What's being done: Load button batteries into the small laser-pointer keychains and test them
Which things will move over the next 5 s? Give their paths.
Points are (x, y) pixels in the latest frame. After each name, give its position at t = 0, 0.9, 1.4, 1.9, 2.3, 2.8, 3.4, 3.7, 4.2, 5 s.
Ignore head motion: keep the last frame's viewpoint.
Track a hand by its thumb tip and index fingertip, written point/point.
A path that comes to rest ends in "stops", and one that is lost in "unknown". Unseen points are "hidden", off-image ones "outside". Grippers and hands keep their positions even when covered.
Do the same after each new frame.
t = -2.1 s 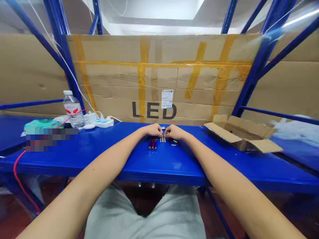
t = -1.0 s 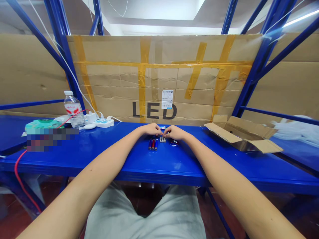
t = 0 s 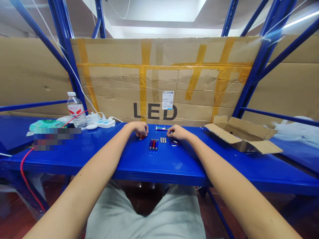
red laser pointer body: (143, 137) (138, 137) (145, 142) (148, 144) stops
red end cap with carabiner: hidden hidden hidden hidden hidden hidden (169, 129) (166, 125) (165, 123) (175, 129)
left hand: (147, 138)/(146, 136) (140, 137)/(142, 135) (145, 141)/(146, 136) (147, 142)/(147, 137) (148, 142)/(148, 137) (148, 141)/(148, 137) (170, 130)/(168, 127) (166, 127)/(167, 124) (163, 122)/(163, 121) (159, 125)/(159, 125)
right hand: (169, 136)/(167, 137) (170, 136)/(168, 137) (170, 136)/(168, 137) (170, 137)/(168, 138) (169, 137)/(167, 138) (169, 137)/(167, 138) (169, 129)/(169, 123) (165, 127)/(168, 124) (164, 123)/(167, 122) (176, 130)/(175, 130)

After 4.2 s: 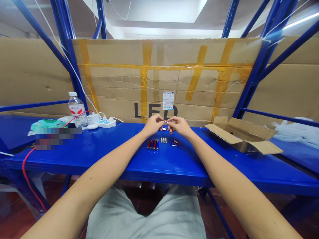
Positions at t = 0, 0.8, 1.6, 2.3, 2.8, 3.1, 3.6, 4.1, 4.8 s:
red end cap with carabiner: (166, 123) (176, 129) (179, 139) stops
left hand: (164, 122)/(163, 121) (160, 125)/(160, 125) (155, 134)/(155, 134) (155, 134)/(156, 134) (159, 134)/(159, 135) (152, 136)/(153, 137) (148, 138)/(149, 139) (149, 138)/(150, 140) (165, 128)/(166, 127)
right hand: (165, 123)/(168, 122) (177, 130)/(176, 130) (181, 138)/(178, 139) (178, 137)/(175, 137) (177, 136)/(174, 135) (177, 135)/(174, 135) (176, 136)/(174, 136) (176, 135)/(175, 136) (172, 132)/(167, 131)

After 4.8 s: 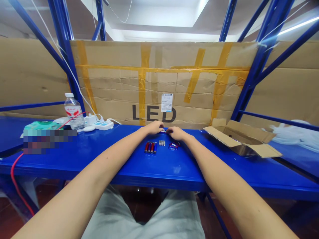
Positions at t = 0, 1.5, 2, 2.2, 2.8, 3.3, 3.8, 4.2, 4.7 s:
purple laser pointer body: (162, 130) (160, 130) (159, 132) hidden hidden hidden hidden hidden (151, 130)
left hand: (163, 130)/(164, 129) (161, 133)/(159, 135) (157, 137)/(159, 137) (155, 136)/(158, 135) (161, 137)/(159, 137) (160, 138)/(158, 139) (161, 138)/(158, 138) (161, 139)/(159, 138) (153, 134)/(152, 134)

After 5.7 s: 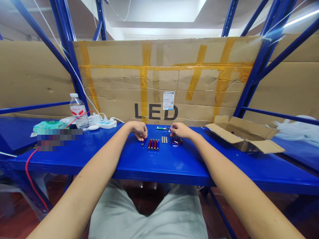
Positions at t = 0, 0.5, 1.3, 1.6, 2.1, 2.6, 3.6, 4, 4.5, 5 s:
purple end cap with carabiner: (171, 132) (171, 132) (167, 128) (167, 126) (167, 126) (166, 124) (166, 126) (166, 126) (176, 124) (184, 138)
left hand: (145, 139)/(146, 138) (147, 141)/(147, 140) (167, 129)/(167, 128) (166, 129)/(166, 125) (167, 130)/(170, 125) (166, 125)/(165, 125) (166, 126)/(165, 125) (166, 126)/(165, 126) (161, 125)/(161, 124) (150, 134)/(151, 134)
right hand: (172, 131)/(171, 131) (172, 131)/(171, 132) (165, 127)/(168, 129) (166, 127)/(169, 127) (169, 129)/(167, 124) (165, 128)/(165, 130) (166, 127)/(163, 126) (166, 127)/(163, 126) (175, 126)/(174, 125) (185, 139)/(187, 140)

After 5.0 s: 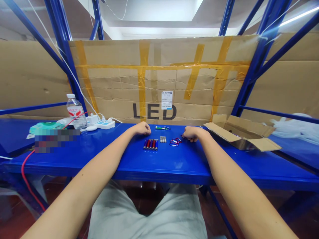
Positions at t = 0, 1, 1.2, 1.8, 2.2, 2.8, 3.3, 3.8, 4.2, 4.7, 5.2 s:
left hand: (149, 134)/(150, 134) (148, 135)/(148, 136) (148, 136)/(148, 136) (146, 138)/(147, 138) (147, 138)/(147, 138) (148, 137)/(147, 137) (159, 128)/(162, 128) (156, 132)/(158, 131) (161, 125)/(162, 123) (165, 128)/(165, 128) (157, 132)/(157, 133)
right hand: (184, 138)/(186, 139) (184, 138)/(182, 139) (184, 139)/(182, 139) (185, 135)/(181, 135) (185, 135)/(180, 135) (184, 136)/(180, 136) (173, 133)/(165, 130) (168, 131)/(164, 129) (163, 126)/(160, 125) (166, 127)/(167, 129) (169, 130)/(169, 130)

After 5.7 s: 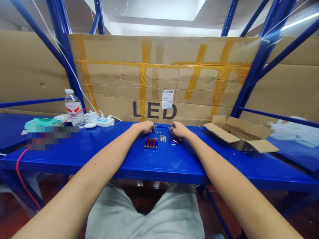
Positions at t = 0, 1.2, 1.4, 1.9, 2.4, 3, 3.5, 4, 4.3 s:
green laser pointer body: (152, 129) (161, 130) (161, 130) (159, 127) (142, 129) (140, 139) (142, 142) stops
left hand: (150, 132)/(154, 132) (163, 134)/(161, 135) (163, 134)/(161, 135) (163, 131)/(159, 132) (142, 134)/(142, 133) (142, 138)/(143, 136) (142, 141)/(143, 139) (143, 141)/(143, 139) (144, 138)/(143, 137)

